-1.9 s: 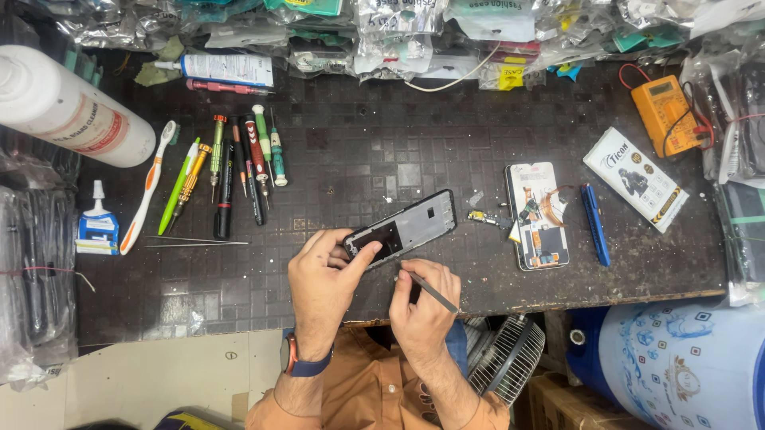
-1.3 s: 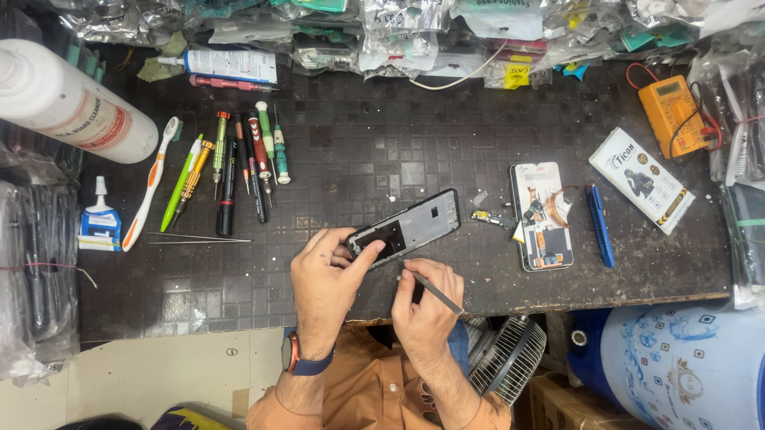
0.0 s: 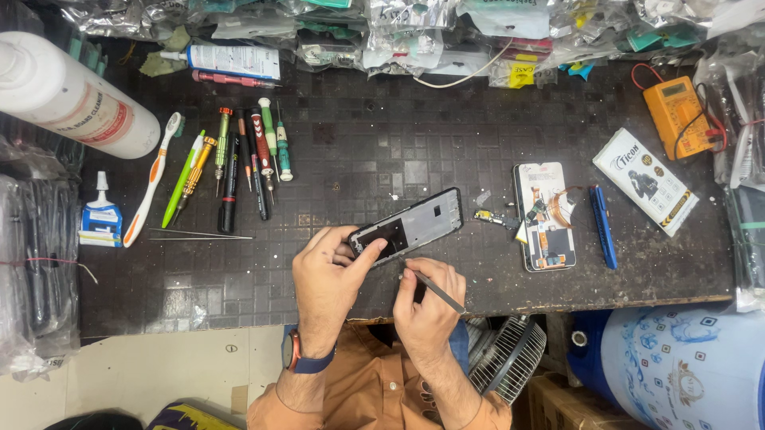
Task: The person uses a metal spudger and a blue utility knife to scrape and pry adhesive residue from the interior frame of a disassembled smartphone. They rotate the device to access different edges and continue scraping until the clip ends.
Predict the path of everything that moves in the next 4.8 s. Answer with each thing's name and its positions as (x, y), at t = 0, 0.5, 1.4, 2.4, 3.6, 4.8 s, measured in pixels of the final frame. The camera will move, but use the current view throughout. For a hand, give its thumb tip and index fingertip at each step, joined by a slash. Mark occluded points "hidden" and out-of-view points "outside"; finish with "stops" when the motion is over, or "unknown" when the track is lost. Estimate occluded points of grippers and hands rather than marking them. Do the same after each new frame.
disassembled smartphone frame: (406, 227) (406, 226) (406, 227) (405, 227) (407, 232) (385, 237)
flat metal spudger: (436, 289) (437, 289) (437, 290) (436, 290) (430, 290) (484, 253)
left hand: (381, 242)/(363, 230) (380, 242)/(362, 230) (380, 243)/(361, 233) (381, 242)/(362, 236) (382, 246)/(361, 240) (358, 245)/(346, 238)
right hand: (409, 262)/(410, 257) (408, 263)/(410, 258) (409, 264)/(410, 259) (408, 267)/(410, 263) (395, 263)/(394, 257) (462, 250)/(465, 244)

